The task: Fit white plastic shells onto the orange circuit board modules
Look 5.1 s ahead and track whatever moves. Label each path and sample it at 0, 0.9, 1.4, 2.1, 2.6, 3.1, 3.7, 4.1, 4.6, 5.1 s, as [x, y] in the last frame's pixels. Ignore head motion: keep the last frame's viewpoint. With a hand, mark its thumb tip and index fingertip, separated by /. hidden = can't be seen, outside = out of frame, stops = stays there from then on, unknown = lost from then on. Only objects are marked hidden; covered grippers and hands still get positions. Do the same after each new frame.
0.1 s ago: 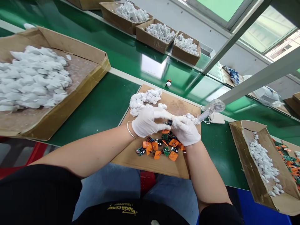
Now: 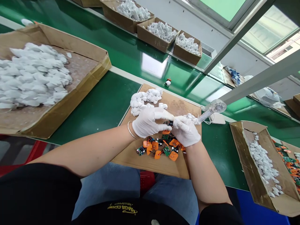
orange circuit board module: [170, 123] [168, 127] [167, 126] [168, 127] [167, 126] [166, 128] [169, 130] [170, 130] [170, 135] [169, 134]
left hand: [171, 126]/[174, 120] [173, 136]/[182, 121] [175, 131]/[176, 125] [174, 132]/[176, 124] [174, 132]/[172, 124] [171, 133]/[178, 124] [172, 131]/[170, 133] [174, 130]/[171, 129] [176, 145]/[179, 130] [176, 139]/[182, 132]
right hand: [177, 122]/[177, 126] [172, 129]/[169, 119] [172, 128]/[171, 116] [173, 128]/[167, 116] [174, 126]/[169, 114] [170, 129]/[166, 118] [164, 138]/[160, 119] [162, 136]/[167, 130] [175, 137]/[167, 126] [174, 135]/[174, 133]

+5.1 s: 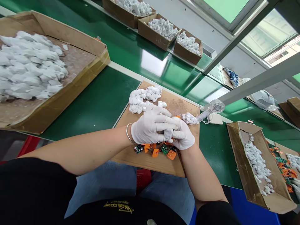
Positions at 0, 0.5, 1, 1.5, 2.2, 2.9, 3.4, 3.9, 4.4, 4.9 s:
orange circuit board module: [169, 132] [168, 131] [167, 130] [169, 126] [170, 130] [169, 130] stops
white plastic shell: [168, 133] [165, 133] [166, 129] [167, 124] [165, 132] [163, 134] [164, 134] [167, 131] [168, 127] [169, 130]
left hand: [175, 138]/[181, 130] [174, 139]/[178, 129] [172, 131]/[169, 130] [170, 128]/[173, 123] [166, 137]/[172, 134] [168, 136]/[166, 136] [171, 140]/[166, 136] [172, 136]/[173, 128] [173, 136]/[177, 125] [174, 140]/[181, 124]
right hand: [173, 134]/[173, 131] [168, 135]/[173, 131] [171, 132]/[167, 126] [170, 125]/[165, 125] [165, 139]/[165, 135] [157, 140]/[163, 134] [157, 147]/[164, 137] [162, 139]/[163, 127] [172, 129]/[164, 120] [174, 128]/[165, 124]

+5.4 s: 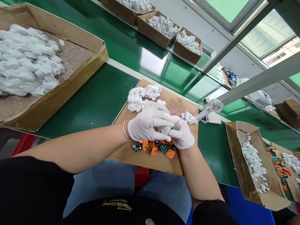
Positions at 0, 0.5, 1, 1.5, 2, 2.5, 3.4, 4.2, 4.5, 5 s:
orange circuit board module: [166, 130] [166, 132] [166, 125] [163, 126] [167, 129] [164, 122] [208, 69] stops
white plastic shell: [165, 130] [167, 127] [167, 124] [165, 126] [164, 130] [167, 121] [205, 74] stops
left hand: [173, 141]/[178, 124] [170, 133]/[180, 125] [171, 130]/[172, 119] [170, 131]/[172, 126] [165, 136]/[167, 131] [170, 128]/[174, 116] [161, 82]/[162, 79] [157, 113]/[164, 107] [159, 113]/[164, 107] [158, 114]/[160, 111]
right hand: [169, 134]/[168, 128] [172, 126]/[165, 118] [170, 124]/[164, 122] [167, 130]/[164, 128] [165, 135]/[164, 130] [167, 120]/[164, 117] [187, 120]/[185, 117] [196, 133]/[195, 127] [197, 132]/[196, 131] [201, 130]/[196, 128]

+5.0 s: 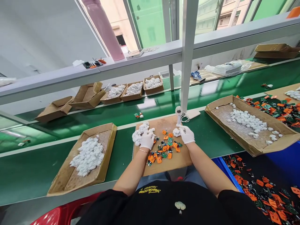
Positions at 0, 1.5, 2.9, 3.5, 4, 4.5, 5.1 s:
orange circuit board module: hidden hidden hidden hidden [155, 140] [164, 156] [160, 159]
left hand: [153, 136]/[154, 134] [154, 141]/[152, 140] [157, 153]/[157, 151] unknown
right hand: [180, 128]/[180, 128] [162, 155]/[161, 154] [164, 148]/[165, 145] [178, 152]/[177, 145] [176, 157]/[174, 148] [170, 159]/[169, 151] [167, 164]/[168, 155]

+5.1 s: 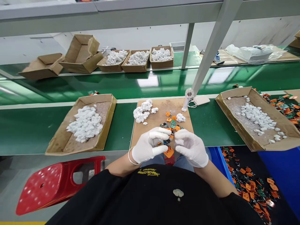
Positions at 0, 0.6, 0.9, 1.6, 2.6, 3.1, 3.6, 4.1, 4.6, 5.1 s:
orange circuit board module: [168, 141] [168, 142] [168, 145] [168, 149] [169, 147] [169, 149] [170, 149] [170, 150] [177, 150] [177, 144]
left hand: [168, 148]/[168, 140] [167, 146]/[163, 140] [169, 148]/[166, 143] [171, 155]/[164, 150] [173, 155]/[173, 143] [176, 159]/[177, 144] [177, 160]/[176, 146] [178, 159]/[178, 145] [173, 157]/[176, 152] [175, 150]/[175, 144]
right hand: [175, 147]/[177, 138] [176, 142]/[177, 134] [173, 148]/[172, 145] [174, 148]/[174, 141] [174, 147]/[174, 141] [170, 148]/[174, 141] [173, 149]/[174, 142] [171, 149]/[172, 141] [168, 158]/[166, 144] [173, 148]/[172, 146]

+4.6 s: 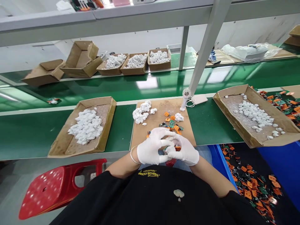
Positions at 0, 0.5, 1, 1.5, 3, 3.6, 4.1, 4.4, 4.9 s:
orange circuit board module: [175, 148] [174, 142] [173, 139] [171, 141] [176, 145] [177, 156] [176, 156] [176, 158] [173, 148]
left hand: [172, 155]/[174, 149] [174, 148]/[173, 142] [174, 147]/[171, 143] [169, 145]/[171, 142] [173, 143]/[176, 139] [179, 165]/[180, 145] [180, 167]/[182, 142] [179, 162]/[180, 150] [175, 158]/[176, 141]
right hand: [166, 155]/[164, 142] [171, 146]/[170, 144] [173, 138]/[168, 144] [165, 147]/[165, 146] [170, 143]/[173, 143] [171, 152]/[169, 151] [173, 152]/[170, 151] [170, 155]/[171, 152] [174, 147]/[170, 147]

